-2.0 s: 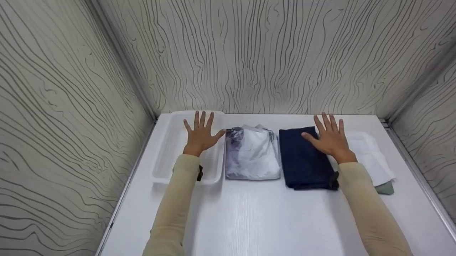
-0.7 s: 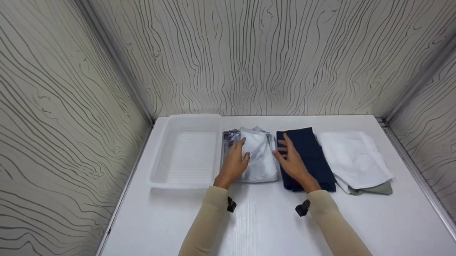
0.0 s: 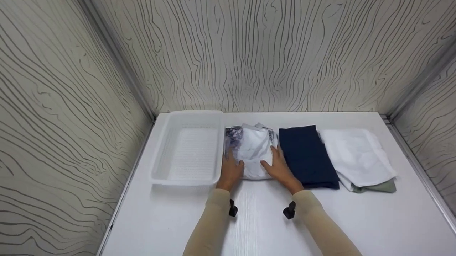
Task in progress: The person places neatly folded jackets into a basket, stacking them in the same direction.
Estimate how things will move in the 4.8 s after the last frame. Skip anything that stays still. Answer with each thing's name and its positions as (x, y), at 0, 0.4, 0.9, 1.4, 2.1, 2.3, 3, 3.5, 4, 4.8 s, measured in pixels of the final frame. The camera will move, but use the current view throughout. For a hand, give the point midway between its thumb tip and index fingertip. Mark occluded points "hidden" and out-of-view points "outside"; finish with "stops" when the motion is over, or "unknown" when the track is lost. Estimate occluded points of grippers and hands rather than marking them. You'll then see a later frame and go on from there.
folded white jacket with purple-gray print: (252, 152) (252, 153) (254, 157) (256, 159) (257, 163) (258, 162) (266, 150) (261, 140) (253, 131) (235, 123)
left hand: (241, 160) (241, 158) (243, 159) (248, 165) (250, 166) (249, 164) (254, 152) (248, 141) (241, 133) (223, 125)
right hand: (273, 160) (276, 159) (276, 161) (272, 164) (272, 165) (274, 164) (285, 151) (281, 141) (274, 132) (256, 123)

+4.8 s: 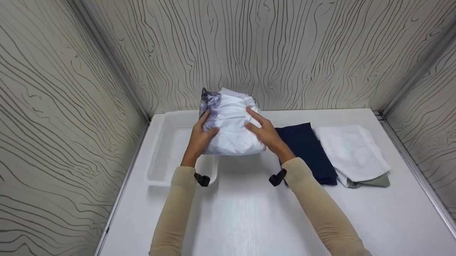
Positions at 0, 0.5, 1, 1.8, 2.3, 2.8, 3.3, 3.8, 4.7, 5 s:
folded white jacket with purple-gray print: (231, 122) (217, 123) (203, 125) (189, 135) (184, 143) (185, 148) (188, 154) stops
left hand: (219, 125) (204, 125) (192, 128) (178, 137) (174, 145) (175, 151) (178, 159) (182, 161) (185, 148) (197, 143)

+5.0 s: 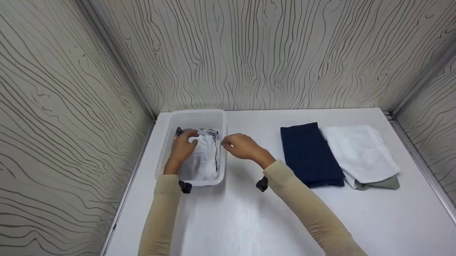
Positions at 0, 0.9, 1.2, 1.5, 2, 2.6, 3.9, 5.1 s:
folded navy blue jacket: (311, 156) (311, 156) (311, 156) (311, 156) (311, 156) (308, 156) (297, 159) (286, 165)
left hand: (203, 142) (248, 142) (259, 143) (271, 147) (277, 154) (282, 163) stops
right hand: (228, 151) (276, 149) (286, 149) (302, 149) (324, 153) (329, 160) (319, 162) (300, 163)

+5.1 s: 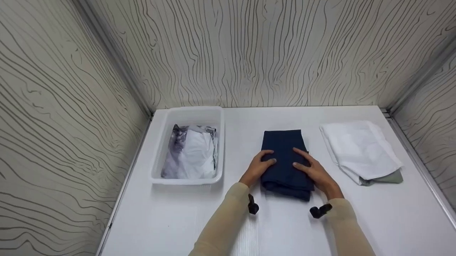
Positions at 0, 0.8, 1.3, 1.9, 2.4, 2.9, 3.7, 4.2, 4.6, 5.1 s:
folded navy blue jacket: (285, 163) (281, 161) (279, 153) (273, 147) (267, 139) (258, 133) (242, 130) (229, 130) (220, 131) (209, 134)
left hand: (280, 161) (275, 156) (272, 148) (265, 142) (259, 135) (250, 129) (234, 127) (222, 127) unknown
right hand: (299, 161) (296, 159) (293, 151) unknown

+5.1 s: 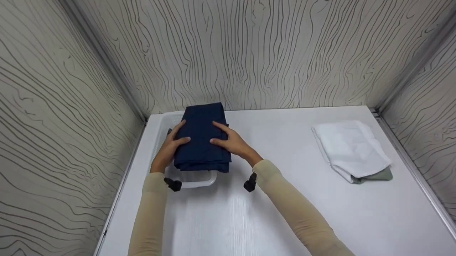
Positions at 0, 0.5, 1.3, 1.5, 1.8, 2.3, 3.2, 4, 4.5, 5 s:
folded navy blue jacket: (203, 137) (194, 141) (186, 148) (185, 150) stops
left hand: (194, 135) (185, 139) (177, 146) (176, 150) (180, 154) unknown
right hand: (217, 137) (209, 141) (202, 149) (204, 151) (205, 156) (205, 167) (217, 154) (266, 152) (304, 149) (350, 148)

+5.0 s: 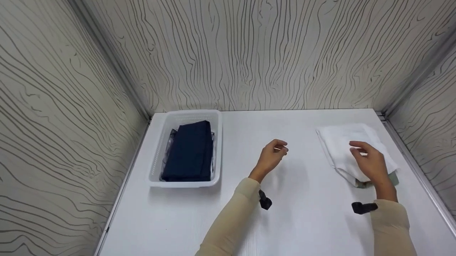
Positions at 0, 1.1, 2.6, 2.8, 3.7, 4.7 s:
folded white and green jacket: (355, 154) (354, 154) (309, 163) (302, 163) (288, 168) (281, 172)
left hand: (293, 153) (307, 166) (284, 161) (279, 160) (275, 164) (270, 167)
right hand: (355, 151) (392, 169) (333, 176) (325, 175) (310, 163) (300, 168)

